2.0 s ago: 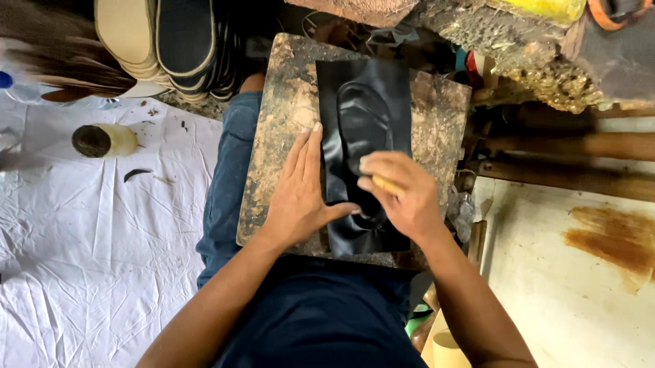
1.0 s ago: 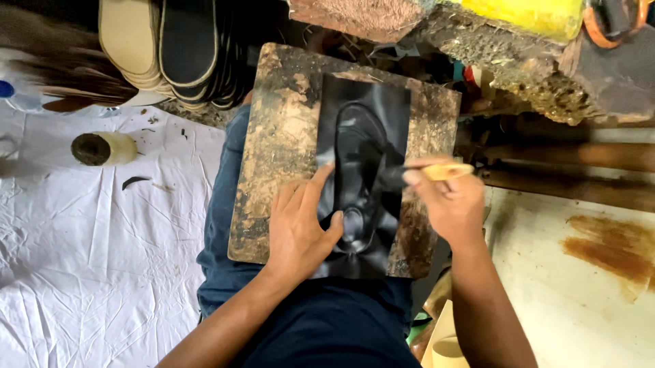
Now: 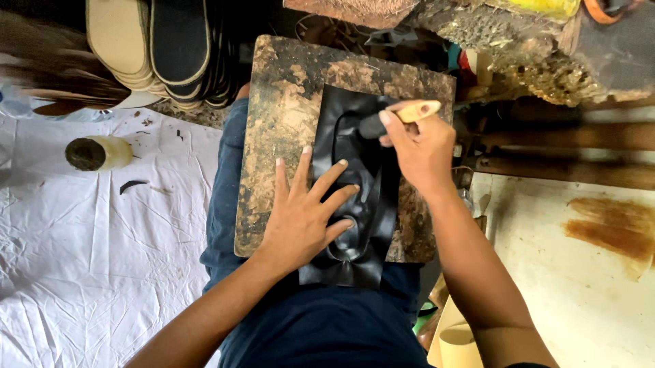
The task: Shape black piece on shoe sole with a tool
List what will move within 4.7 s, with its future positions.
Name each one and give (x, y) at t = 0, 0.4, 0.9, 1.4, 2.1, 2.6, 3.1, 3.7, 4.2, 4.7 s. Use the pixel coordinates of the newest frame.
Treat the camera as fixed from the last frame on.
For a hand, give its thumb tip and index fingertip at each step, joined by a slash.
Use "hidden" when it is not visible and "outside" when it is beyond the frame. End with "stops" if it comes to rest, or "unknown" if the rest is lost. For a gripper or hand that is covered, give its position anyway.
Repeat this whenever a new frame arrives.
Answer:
wooden tool with black wrapped end: (397, 116) (394, 111) (370, 98) (461, 139) (367, 131) (370, 121) (401, 159) (406, 158) (400, 170) (404, 168)
left hand: (351, 223)/(354, 187) (352, 223)/(354, 188) (350, 224)/(352, 189) (348, 218)/(351, 179) (342, 208)/(340, 167) stops
right hand: (385, 115)/(386, 117) (384, 115)/(384, 110) (356, 101)/(365, 107) (449, 126)/(443, 120) (369, 130)/(373, 131) (373, 129)/(378, 128) (400, 160)/(408, 165) (404, 154)/(411, 155) (396, 175)/(403, 174) (400, 175)/(411, 176)

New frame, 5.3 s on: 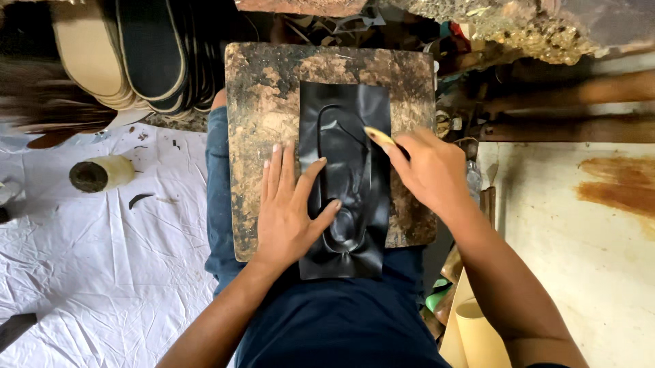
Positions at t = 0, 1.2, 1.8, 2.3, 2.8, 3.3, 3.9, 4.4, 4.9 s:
black sheet molded over shoe sole: (345, 180) (374, 178) (362, 186) (356, 187) (356, 187) (360, 186) (356, 153) stops
wooden tool with black wrapped end: (387, 143) (404, 148) (383, 119) (364, 147) (375, 161) (376, 173) (386, 155) (394, 154) (390, 188)
left hand: (336, 201)/(323, 160) (343, 210)/(331, 175) (336, 207)/(315, 180) (366, 268)/(362, 221) (355, 260)/(362, 222) (358, 260)/(362, 227) (377, 227)/(363, 190) (368, 224)/(352, 182) (371, 224)/(350, 177)
right hand: (388, 147)/(397, 146) (408, 150)/(405, 144) (388, 126)/(395, 123) (371, 147)/(380, 152) (374, 164)/(386, 159) (379, 176)/(390, 167) (386, 159)/(386, 147) (400, 161)/(404, 161) (392, 191)/(391, 185)

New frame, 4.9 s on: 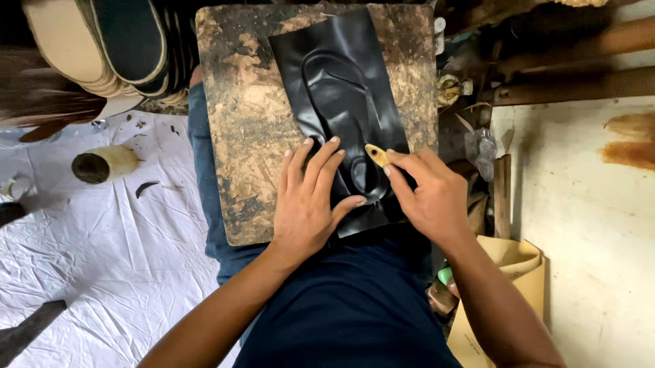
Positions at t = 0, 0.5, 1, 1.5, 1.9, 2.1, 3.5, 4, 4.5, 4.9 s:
black sheet molded over shoe sole: (345, 123) (342, 119) (345, 125) (341, 126) (340, 127) (338, 128) (334, 128) (332, 128) (336, 133) (330, 135)
wooden tool with black wrapped end: (385, 160) (385, 140) (388, 167) (387, 206) (373, 197) (382, 202) (375, 173) (385, 186) (388, 205) (376, 213)
left hand: (366, 200)/(341, 150) (365, 198)/(341, 150) (335, 167)/(336, 141) (338, 167)/(335, 139) (337, 169)/(334, 138) (336, 171)/(332, 140) (333, 171)/(329, 139) (333, 172)/(329, 139) stops
right hand: (387, 163)/(386, 157) (387, 145)/(388, 136) (397, 175)/(388, 164) (391, 206)/(388, 196) (377, 202)/(379, 201) (388, 206)/(391, 200) (380, 180)/(379, 174) (391, 194)/(385, 180) (389, 211)/(398, 212) (380, 217)/(373, 203)

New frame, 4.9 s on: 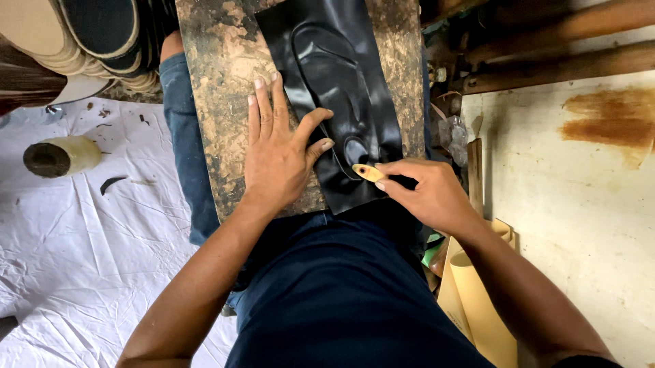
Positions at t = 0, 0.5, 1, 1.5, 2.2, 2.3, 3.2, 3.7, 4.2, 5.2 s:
black sheet molded over shoe sole: (332, 99) (335, 95) (339, 88) (341, 86) (343, 89) (342, 95) (350, 81) (366, 85) (354, 85) (316, 38)
wooden tool with black wrapped end: (379, 177) (392, 162) (369, 162) (369, 146) (376, 145) (372, 150) (352, 102) (381, 141) outside outside
left hand: (332, 141)/(326, 109) (334, 137)/(328, 110) (334, 131)/(328, 102) (337, 129)/(331, 99) (335, 133)/(330, 104) (335, 134)/(330, 105) (303, 108)/(284, 67) (319, 103)/(307, 71) (332, 98)/(301, 42) outside
right hand: (383, 180)/(375, 167) (396, 167)/(395, 154) (374, 166)/(374, 151) (374, 153)/(375, 139) (379, 148)/(373, 141) (378, 153)/(371, 145) (367, 109)/(358, 105) (393, 137)/(385, 135) outside (378, 90)/(371, 80)

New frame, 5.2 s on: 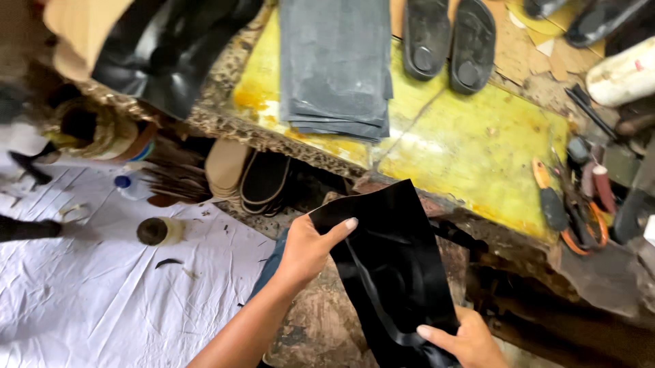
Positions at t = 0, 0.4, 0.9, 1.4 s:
black sheet molded over shoe sole: (394, 281) (316, 191) (134, 20) (190, 21)
left hand: (353, 223)/(349, 222) (245, 186)/(216, 166) (168, 53)/(137, 49) (190, 151)/(200, 138)
right hand: (420, 322)/(416, 308) (461, 269)/(439, 245) (433, 297)/(421, 280) (500, 148)/(502, 133)

